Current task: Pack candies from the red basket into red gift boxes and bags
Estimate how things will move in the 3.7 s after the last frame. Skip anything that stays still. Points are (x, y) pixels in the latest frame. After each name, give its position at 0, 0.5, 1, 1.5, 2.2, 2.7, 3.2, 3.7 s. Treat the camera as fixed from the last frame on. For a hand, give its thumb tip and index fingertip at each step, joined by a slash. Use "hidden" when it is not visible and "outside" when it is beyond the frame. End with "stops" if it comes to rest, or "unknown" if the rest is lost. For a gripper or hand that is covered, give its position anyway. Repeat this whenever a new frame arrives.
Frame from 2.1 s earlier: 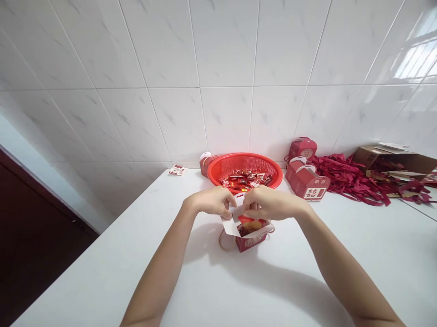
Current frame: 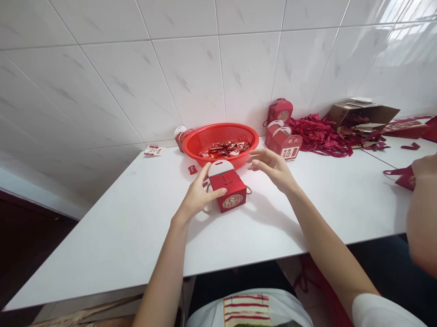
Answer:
red gift box with rope handles: (229, 192) (233, 191) (234, 192) (246, 192) (247, 191) (256, 178) (279, 151) (281, 148)
left hand: (227, 187)/(213, 161) (229, 184)/(225, 179) (229, 183)/(226, 178) (237, 181)/(238, 177) (247, 202)/(244, 172) (236, 193)/(235, 175) (231, 196)/(232, 186) (238, 194)/(239, 185)
right hand: (251, 161)/(249, 156) (263, 163)/(262, 163) (267, 173)/(267, 174) (248, 186)/(247, 168) (240, 190)/(246, 170) (252, 175)/(257, 165) (274, 145)/(286, 139) (273, 139)/(282, 129)

